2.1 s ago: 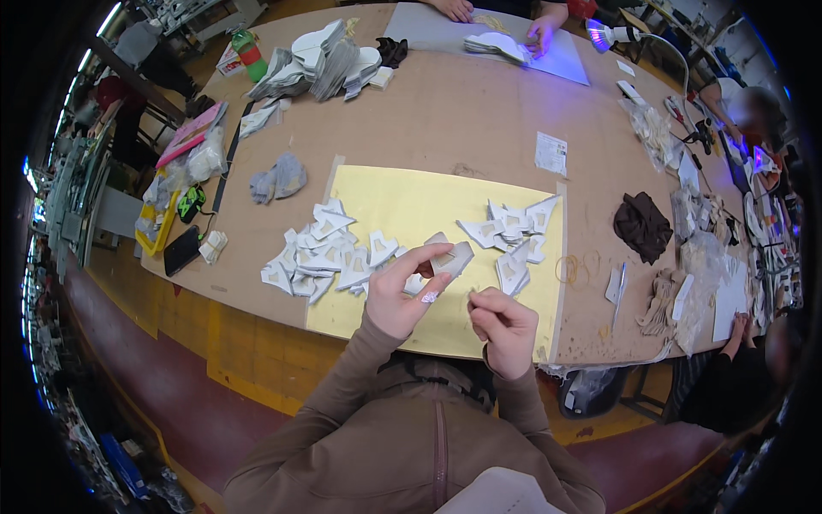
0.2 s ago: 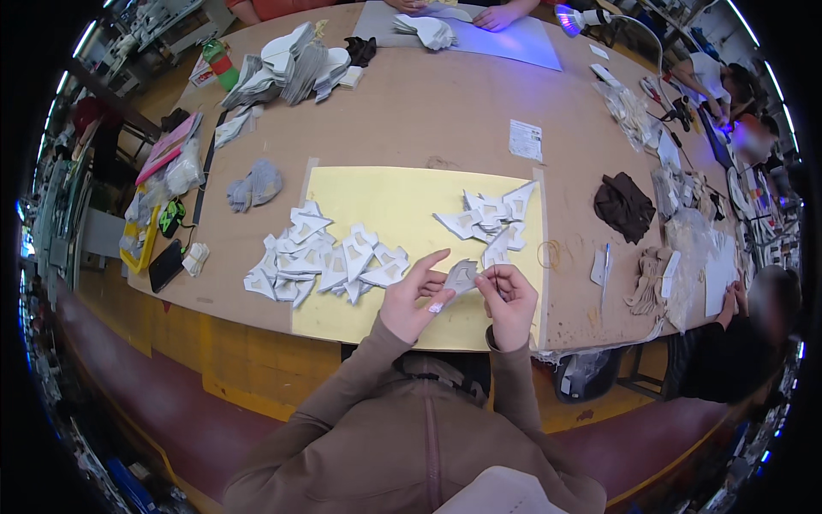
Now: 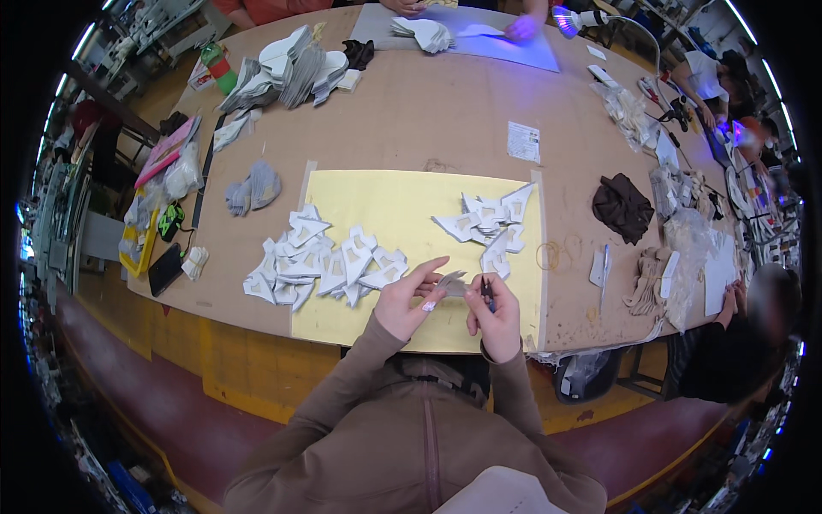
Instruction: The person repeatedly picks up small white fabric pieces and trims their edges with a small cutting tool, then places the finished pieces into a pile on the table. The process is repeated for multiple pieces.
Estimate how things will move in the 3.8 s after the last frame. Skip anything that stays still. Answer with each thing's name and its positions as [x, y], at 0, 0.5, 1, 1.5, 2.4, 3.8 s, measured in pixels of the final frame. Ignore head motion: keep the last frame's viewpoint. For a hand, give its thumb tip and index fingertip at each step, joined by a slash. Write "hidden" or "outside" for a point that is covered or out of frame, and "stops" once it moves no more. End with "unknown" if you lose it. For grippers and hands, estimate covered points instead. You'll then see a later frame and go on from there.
small black thread snips: [487, 292] [502, 296] [532, 277] [458, 300] [461, 306] [452, 309]
white fabric piece with cutout: [451, 283] [466, 296] [438, 274] [440, 273] [442, 273] [434, 275]
left hand: [440, 294]/[442, 261] [453, 300]/[463, 285] [424, 280]/[437, 277] [425, 288]/[428, 288] [431, 301]/[433, 292] [429, 304]/[428, 291]
right hand: [467, 292]/[469, 290] [484, 300]/[486, 299] [511, 283]/[511, 268] [447, 303]/[450, 275] [449, 308]/[449, 283] [439, 311]/[442, 285]

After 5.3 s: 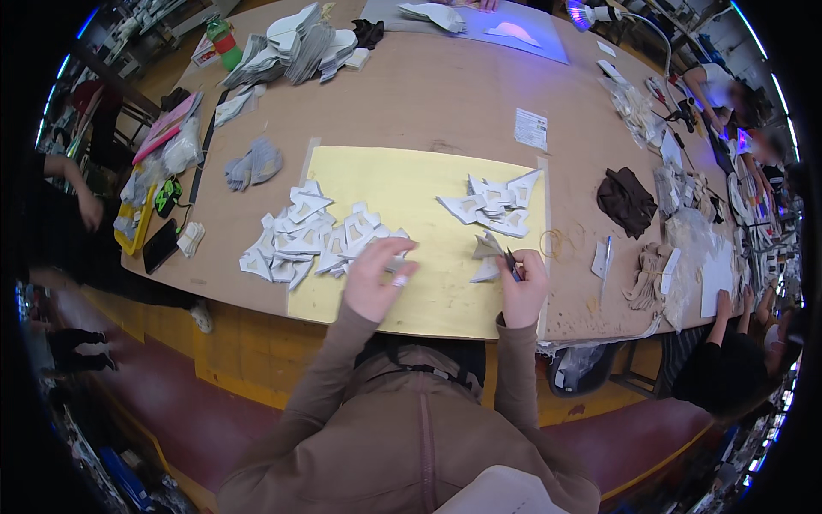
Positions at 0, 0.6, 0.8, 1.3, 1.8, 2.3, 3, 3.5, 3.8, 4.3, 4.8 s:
small black thread snips: [512, 265] [469, 285] [468, 287] [468, 287] [460, 285] [430, 304] [463, 291] [464, 295] [462, 301] stops
white fabric piece with cutout: [489, 245] [457, 258] [455, 254] [454, 252] [451, 261] [433, 252] [440, 267] stops
left hand: [413, 269]/[408, 246] [439, 277]/[444, 273] [436, 279]/[445, 277] [439, 284]/[446, 280] [429, 275]/[436, 266] [419, 270]/[420, 260] [421, 286]/[430, 279] [420, 287]/[427, 285] stops
right hand: [498, 261]/[509, 262] [460, 288]/[464, 264] [457, 287]/[461, 263] [454, 287]/[458, 260] [460, 292]/[451, 272] [436, 310]/[424, 285] [449, 295]/[450, 270] [449, 298]/[450, 273] [446, 303]/[447, 280] stops

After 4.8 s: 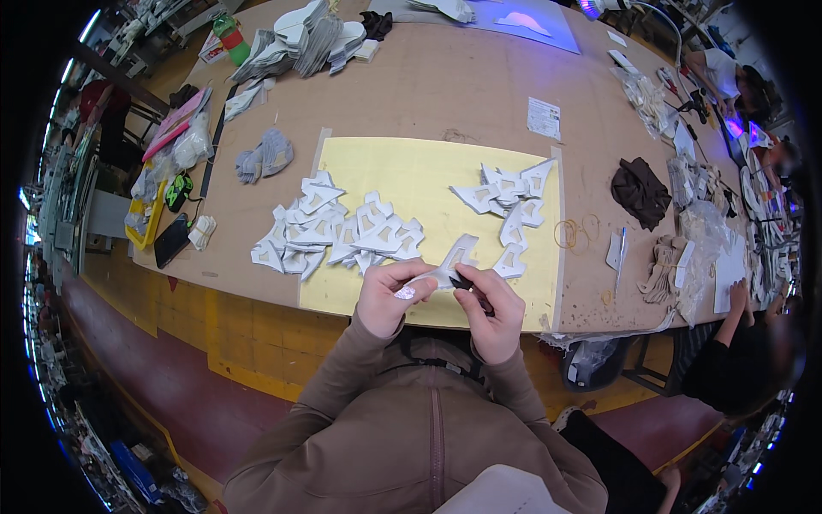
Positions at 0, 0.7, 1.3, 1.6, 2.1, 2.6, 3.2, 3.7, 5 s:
small black thread snips: [471, 289] [493, 272] [500, 305] [464, 299] [472, 300] [473, 301] [491, 272] [490, 263] [475, 272]
white fabric piece with cutout: [453, 262] [441, 251] [426, 280] [440, 274] [447, 277] [448, 279] hidden hidden hidden
left hand: [433, 281]/[439, 277] [418, 265]/[425, 266] [412, 271]/[410, 259] [428, 269]/[421, 254] [433, 278]/[418, 253] [436, 283]/[418, 258] [465, 278]/[462, 262] [474, 273]/[466, 268] [441, 282]/[434, 281]
right hand: [456, 293]/[457, 268] [495, 271]/[496, 247] [481, 306]/[488, 280] [451, 300]/[454, 277] [456, 300]/[462, 276] [457, 302]/[464, 279] [478, 273]/[481, 255] [481, 269]/[480, 250] [476, 279]/[474, 261]

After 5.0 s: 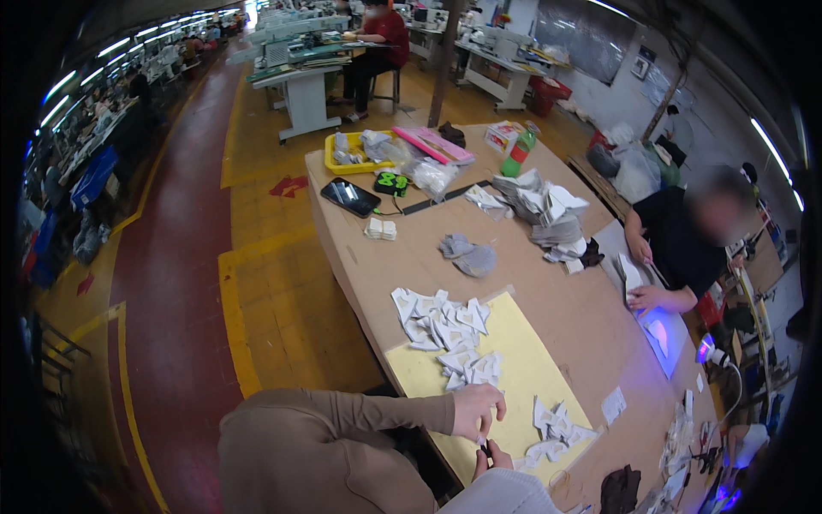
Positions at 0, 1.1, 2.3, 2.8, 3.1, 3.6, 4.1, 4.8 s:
small black thread snips: [487, 451] [508, 484] [494, 464] [500, 460] [494, 460] [482, 449] [498, 462] [495, 469]
white fabric piece with cutout: hidden [489, 463] [504, 445] [509, 443] [507, 443] stops
left hand: [476, 437]/[474, 432] [476, 458]/[496, 440] [484, 445]/[482, 445] [488, 445]/[487, 444] [488, 447]/[489, 442] [487, 439]/[485, 433] [484, 438]/[482, 438] [484, 446]/[483, 445]
right hand: [483, 455]/[495, 445] [498, 469]/[503, 466] [487, 463]/[506, 451] [485, 459]/[500, 447] [491, 460]/[498, 448] [471, 457]/[483, 441] [490, 462]/[508, 449] [485, 464]/[503, 453]

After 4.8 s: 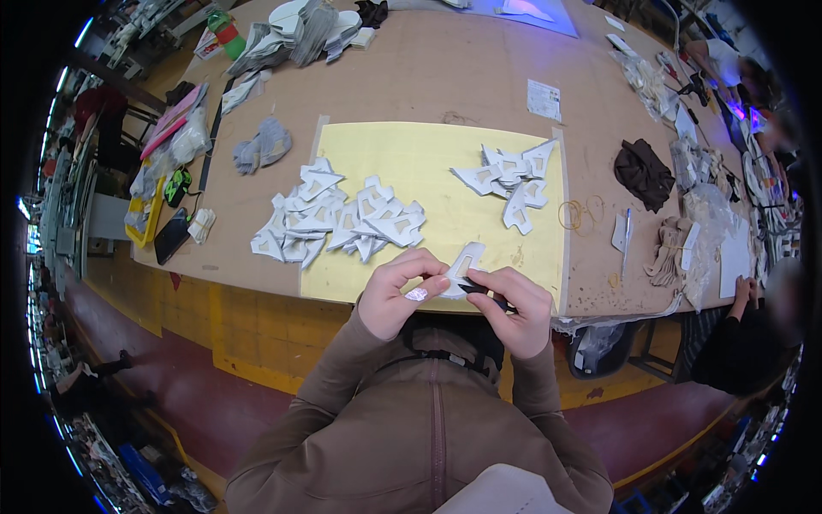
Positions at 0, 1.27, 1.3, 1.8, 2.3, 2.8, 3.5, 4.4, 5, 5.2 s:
small black thread snips: [483, 293] [473, 314] [471, 313] [465, 305] [467, 293] [494, 284] [516, 281] [525, 246] [488, 258] [493, 260]
white fabric piece with cutout: [516, 216] [516, 216] [516, 216] [516, 216] [516, 216] [516, 216] [516, 216] [484, 245] [474, 234] [475, 236]
left hand: [445, 285]/[446, 280] [436, 295]/[443, 288] [434, 295]/[441, 287] [429, 289]/[436, 282] [355, 232]/[342, 220] [469, 285]/[466, 278] [496, 271]/[499, 268] [469, 247]/[473, 222] [463, 246]/[459, 213] [466, 249]/[462, 218]
right hand: [470, 296]/[471, 271] [445, 295]/[450, 294] [443, 294]/[447, 294] [439, 291]/[443, 288] [448, 290]/[445, 277] [478, 284]/[481, 266] [506, 283]/[514, 263] [504, 250]/[514, 226] [481, 262]/[486, 239] [485, 264]/[489, 239]

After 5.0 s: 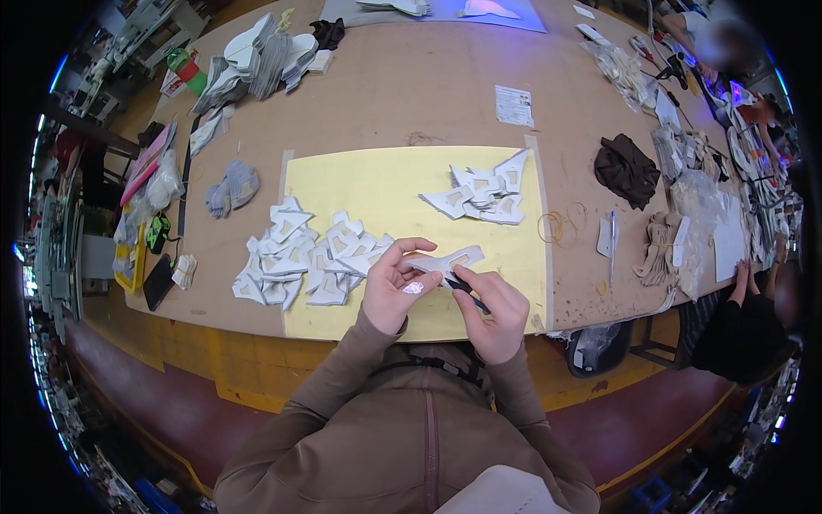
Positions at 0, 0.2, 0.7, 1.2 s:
right hand: [457, 292]/[458, 269] [461, 293]/[462, 269] [457, 293]/[458, 274] [474, 301]/[467, 282]

